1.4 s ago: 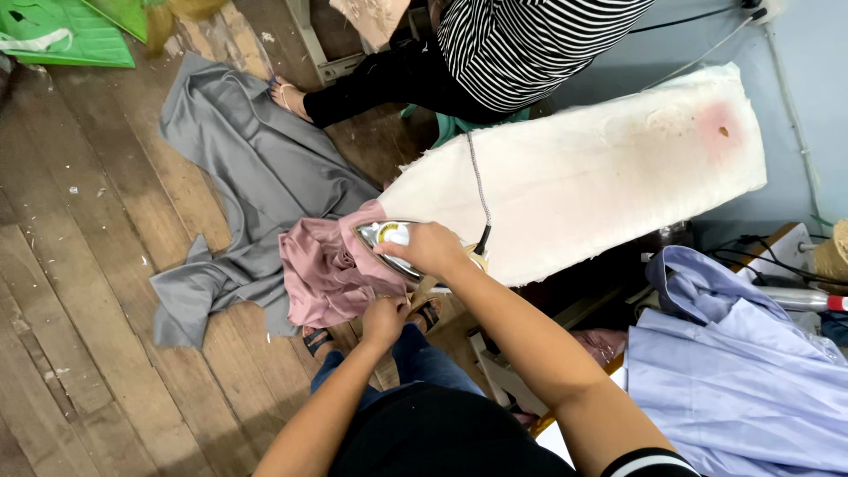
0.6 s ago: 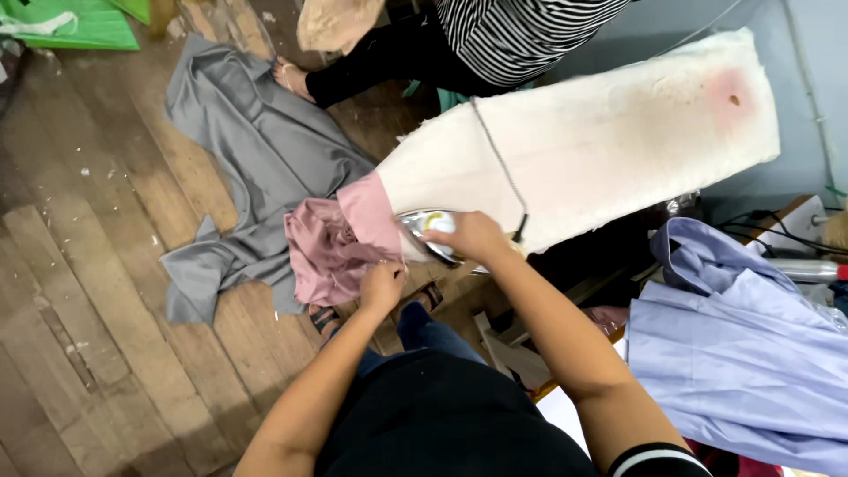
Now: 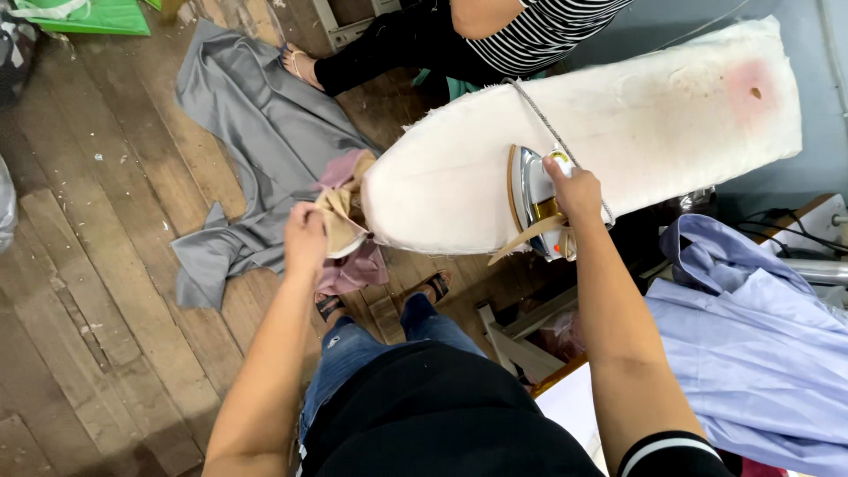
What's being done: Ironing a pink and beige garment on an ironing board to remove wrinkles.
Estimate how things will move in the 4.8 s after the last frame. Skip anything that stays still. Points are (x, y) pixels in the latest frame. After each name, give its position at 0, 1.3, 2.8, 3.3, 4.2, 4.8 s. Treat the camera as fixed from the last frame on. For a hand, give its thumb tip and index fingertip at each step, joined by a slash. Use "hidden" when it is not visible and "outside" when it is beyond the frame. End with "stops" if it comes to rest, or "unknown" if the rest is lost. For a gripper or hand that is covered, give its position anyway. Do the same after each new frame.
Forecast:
silver and white clothes iron: (546, 203) (542, 205) (542, 205) (505, 191) (441, 178) (452, 195)
pink garment with beige lining: (344, 225) (246, 253) (391, 199) (380, 201) stops
left hand: (325, 221)/(331, 216) (74, 306)/(75, 303) (454, 256)/(454, 264) (439, 251)/(440, 253) stops
right hand: (546, 160)/(564, 176) (349, 149)/(346, 149) (529, 127)/(543, 114) (500, 178)/(509, 180) (433, 165)/(451, 170) (447, 194)/(463, 195)

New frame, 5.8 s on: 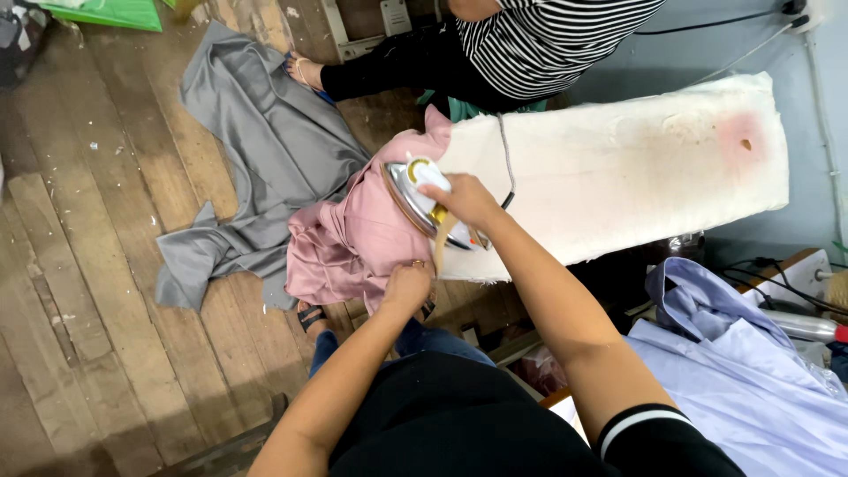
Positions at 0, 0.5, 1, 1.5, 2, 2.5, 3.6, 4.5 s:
silver and white clothes iron: (425, 199) (434, 202) (427, 199) (421, 200) (419, 195) (420, 187) (427, 190) (447, 192)
right hand: (412, 194)/(427, 202) (425, 193)/(442, 198) (412, 195)/(430, 198) (411, 196)/(430, 200) (406, 188)/(426, 194) (405, 179)/(425, 187) (414, 182)/(431, 188) (435, 174)/(447, 184)

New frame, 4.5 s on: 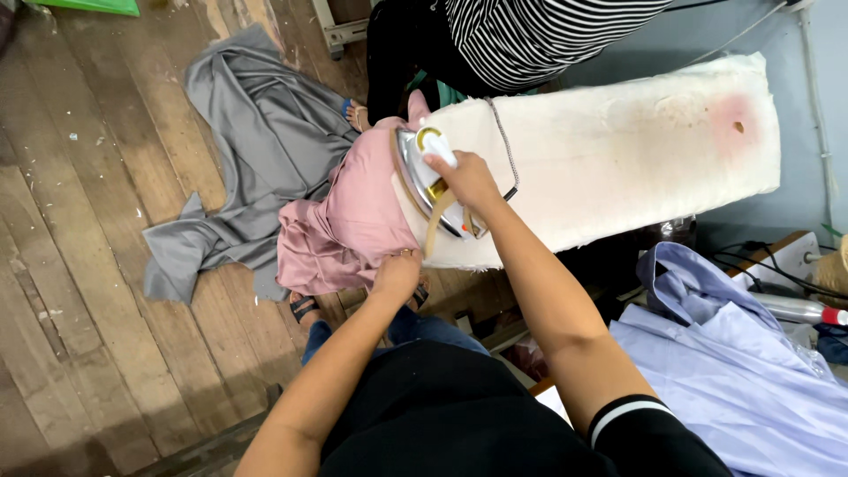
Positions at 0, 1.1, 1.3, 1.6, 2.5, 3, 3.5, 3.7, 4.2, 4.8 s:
silver and white clothes iron: (435, 179) (440, 171) (479, 191) (538, 211) (549, 226) (584, 240) (592, 230) (604, 246) stops
pink garment with beige lining: (351, 215) (352, 210) (349, 215) (339, 245) (332, 254) (492, 198) (452, 203) (451, 202) (229, 157) (436, 154)
left hand: (413, 264)/(415, 261) (410, 271)/(411, 264) (402, 277)/(403, 279) (322, 212)/(330, 216) (263, 151)/(273, 171) outside (498, 71)/(460, 73) (484, 72)/(440, 72) unknown
right hand: (422, 160)/(435, 170) (429, 141)/(450, 155) (464, 163)/(480, 176) (527, 181)/(540, 201) (551, 185)/(567, 165) (550, 195)/(572, 182) (555, 192)/(581, 181) (524, 201)/(568, 169) (398, 295)/(381, 287) (666, 219)/(648, 194)

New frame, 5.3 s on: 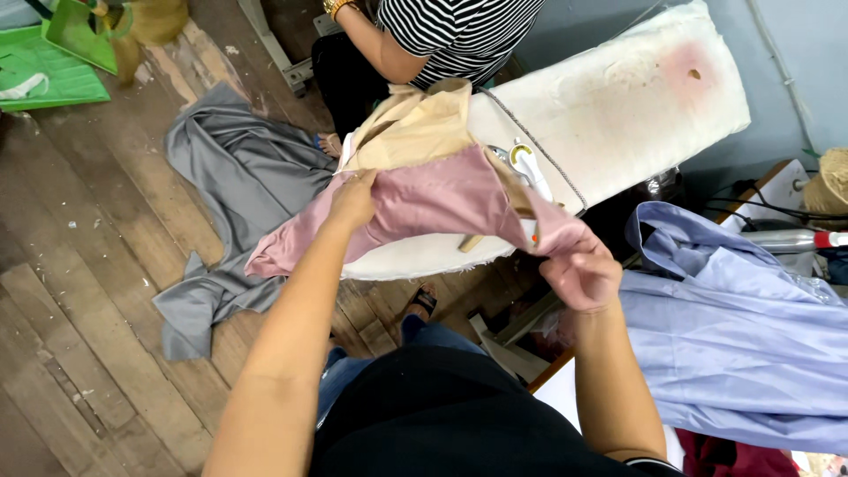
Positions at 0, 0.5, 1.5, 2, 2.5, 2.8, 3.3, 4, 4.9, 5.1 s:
silver and white clothes iron: (526, 179) (515, 187) (540, 169) (425, 212) (413, 223) (416, 229) (408, 226) (512, 234) (552, 174) (552, 174)
pink garment with beige lining: (417, 186) (398, 193) (398, 202) (368, 198) (368, 203) (375, 201) (376, 199) (376, 203) (381, 199) (373, 201)
left hand: (367, 198)/(374, 172) (413, 210)/(407, 200) (423, 276)/(423, 279) (408, 282)/(403, 284) (334, 243)/(334, 226) (336, 214)/(327, 216) (306, 217)/(304, 222) (336, 216)/(338, 217) (340, 218)/(342, 220) (332, 229)/(335, 227)
right hand: (568, 258)/(556, 223) (516, 190)/(537, 169) (535, 148)/(559, 154) (421, 217)/(442, 194) (415, 238)/(432, 216) (414, 244)/(431, 221) (409, 238)/(431, 218) (494, 223)/(520, 213) (351, 230)/(360, 224) (347, 234)/(352, 234)

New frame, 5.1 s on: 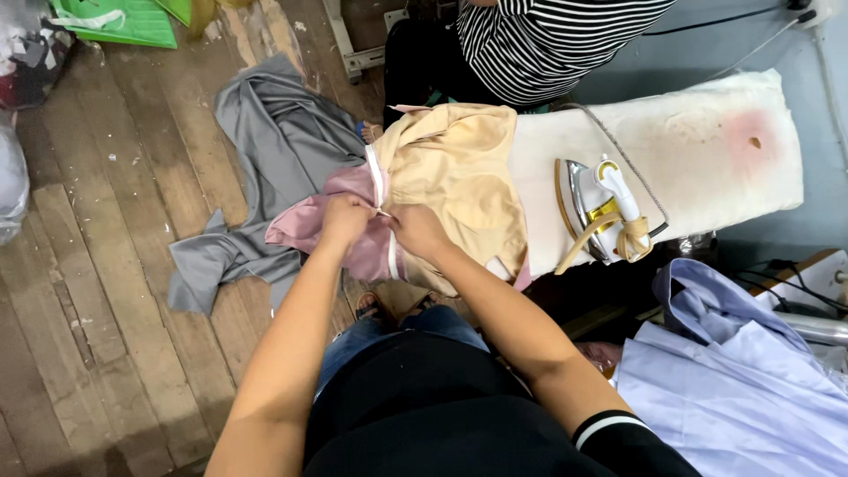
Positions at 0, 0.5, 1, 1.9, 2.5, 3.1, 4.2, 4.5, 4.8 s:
silver and white clothes iron: (603, 209) (603, 209) (603, 209) (603, 209) (597, 233) (467, 222) (478, 198) (451, 180) (496, 165)
pink garment with beige lining: (417, 196) (400, 196) (316, 133) (449, 188) (445, 192) (437, 185) (441, 184) (432, 193) (434, 185)
left hand: (371, 214)/(374, 213) (361, 215)/(359, 192) (219, 14)/(182, 49) (459, 320)/(457, 317) (440, 322)/(437, 319) (435, 281)/(431, 274) (408, 248)/(417, 230) (404, 248)/(414, 231) (410, 246)/(418, 229)
right hand: (385, 221)/(389, 223) (389, 216)/(389, 225) (471, 125)/(470, 125) (619, 215)/(634, 202) (604, 211)/(606, 223) (459, 207)/(476, 211) (468, 185)/(485, 190) (441, 170)/(458, 174) (480, 152)/(506, 159)

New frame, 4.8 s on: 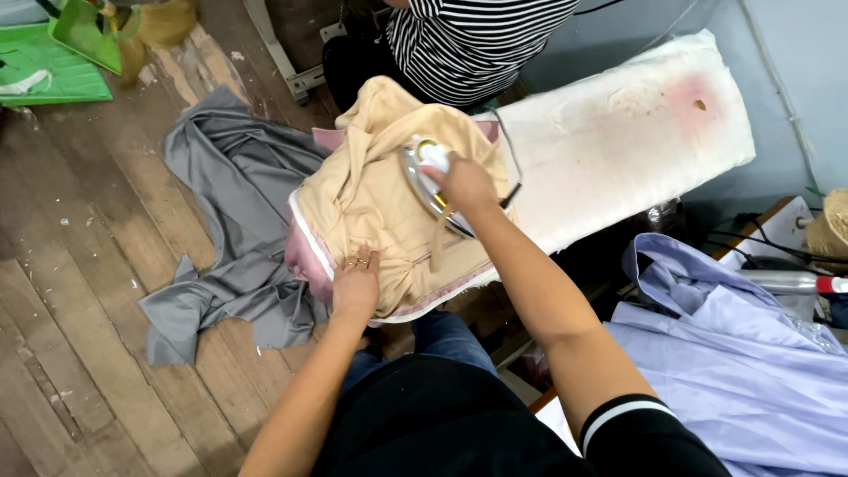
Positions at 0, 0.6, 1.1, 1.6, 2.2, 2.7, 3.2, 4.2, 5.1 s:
silver and white clothes iron: (436, 180) (470, 187) (438, 239) (486, 245) (506, 276) (476, 243) (480, 237) (444, 287) (469, 275)
left hand: (370, 271)/(376, 252) (367, 273)/(374, 256) (365, 274)/(373, 258) (384, 266)/(382, 256) (399, 234)/(394, 230) (380, 254)/(375, 249) (354, 259)/(357, 246) (361, 257)/(365, 242) (359, 259)/(363, 243)
right hand: (416, 171)/(446, 171) (462, 157)/(481, 168) (424, 230)/(447, 228) (479, 233)/(498, 239) (501, 259)/(516, 267) (455, 232)/(474, 237) (459, 223)/(477, 230) (435, 283)/(457, 280) (458, 263)/(478, 264)

